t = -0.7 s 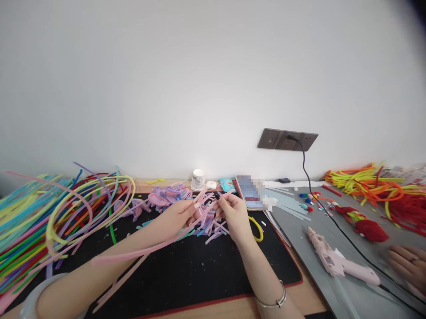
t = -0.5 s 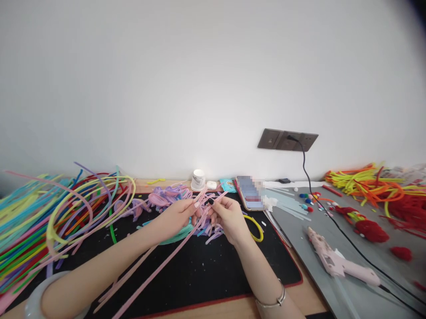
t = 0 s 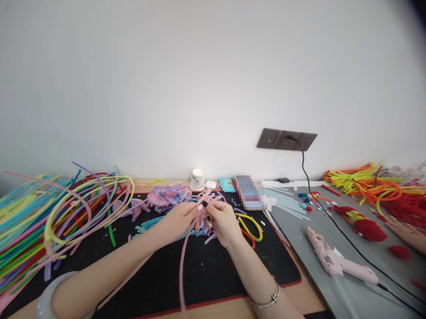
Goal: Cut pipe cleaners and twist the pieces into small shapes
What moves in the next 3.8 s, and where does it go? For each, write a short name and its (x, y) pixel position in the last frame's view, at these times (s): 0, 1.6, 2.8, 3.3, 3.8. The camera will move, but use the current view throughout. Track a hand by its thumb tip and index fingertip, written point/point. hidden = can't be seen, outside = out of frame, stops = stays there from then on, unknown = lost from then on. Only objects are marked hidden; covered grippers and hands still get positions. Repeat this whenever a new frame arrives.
bunch of pink pipe cleaners: (190, 222) (192, 231) (184, 231) (184, 232) (185, 228)
left hand: (205, 205)/(202, 222) (212, 218)/(206, 231) (147, 255)/(131, 266) (132, 241)/(132, 243) (181, 222)/(182, 208)
right hand: (205, 202)/(206, 211) (205, 203)/(193, 211) (217, 197)/(222, 210) (212, 196)/(219, 210) (200, 192)/(209, 209)

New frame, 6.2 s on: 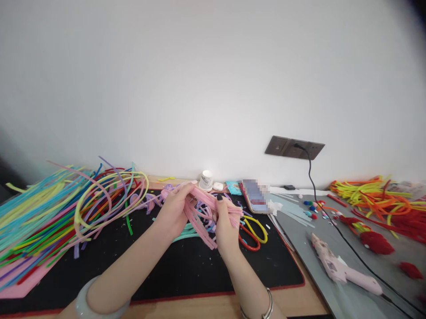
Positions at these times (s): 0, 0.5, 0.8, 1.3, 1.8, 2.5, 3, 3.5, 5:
bunch of pink pipe cleaners: (205, 206) (191, 218) (196, 222) (197, 230) (203, 219) (208, 210) (202, 228) (200, 230) (194, 210)
left hand: (197, 184)/(193, 190) (190, 174)/(181, 188) (200, 180)/(193, 196) (214, 194)/(206, 204) (208, 186)/(206, 199) (214, 202)/(220, 214) (213, 226)/(202, 236) (211, 222)/(200, 234) (200, 198)/(197, 211)
right hand: (220, 198)/(221, 216) (228, 207)/(214, 222) (214, 216)/(212, 198) (198, 238)/(192, 225) (201, 215)/(204, 232) (208, 213)/(210, 231) (216, 226)/(213, 208) (218, 212)/(215, 216) unknown

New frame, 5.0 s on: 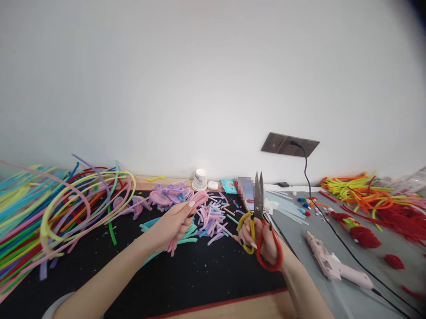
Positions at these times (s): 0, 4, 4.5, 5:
bunch of pink pipe cleaners: (186, 215) (177, 212) (179, 218) (178, 206)
bunch of cut light blue pipe cleaners: (153, 223) (153, 223) (168, 217) (182, 212)
left hand: (194, 202)/(191, 216) (174, 215)/(171, 219) (175, 223)/(177, 221) (166, 212)/(171, 211)

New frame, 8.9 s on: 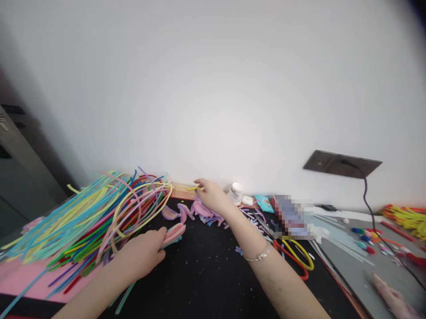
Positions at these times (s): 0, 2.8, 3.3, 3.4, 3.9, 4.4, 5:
bunch of pink pipe cleaners: (170, 237) (179, 242) (176, 245) (175, 246) (171, 250) stops
bunch of cut light blue pipe cleaners: (172, 230) (189, 230) (193, 236) (194, 237) (199, 247) stops
pile of short pastel pipe cleaner offcuts: (252, 223) (258, 236) (255, 228) (256, 228) (265, 234) stops
single pink pipe cleaner piece: hidden hidden hidden hidden (181, 210) (262, 245) (255, 235)
left hand: (157, 250)/(161, 245) (179, 240)/(180, 240) unknown
right hand: (198, 189)/(193, 182) (257, 268)/(246, 265) (254, 248)/(246, 247) (255, 249)/(246, 246) (257, 252)/(248, 247) (261, 250)/(263, 256) (274, 237)/(274, 252)

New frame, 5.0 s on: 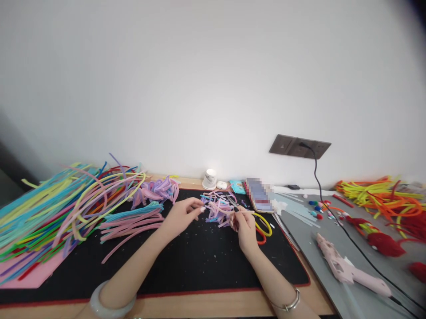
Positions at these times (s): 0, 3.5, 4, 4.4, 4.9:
single pink pipe cleaner piece: (218, 210) (169, 210) (212, 210) (209, 212) (209, 219)
single pink pipe cleaner piece: hidden (163, 205) (207, 220) (203, 222) (202, 227)
left hand: (202, 208)/(203, 207) (174, 201)/(171, 209) (211, 206)/(209, 220) (211, 210)/(212, 220) (212, 220)/(212, 230)
right hand: (235, 210)/(235, 222) (179, 206)/(179, 205) (213, 201)/(209, 205) (212, 204)/(208, 200) (211, 208)/(212, 210)

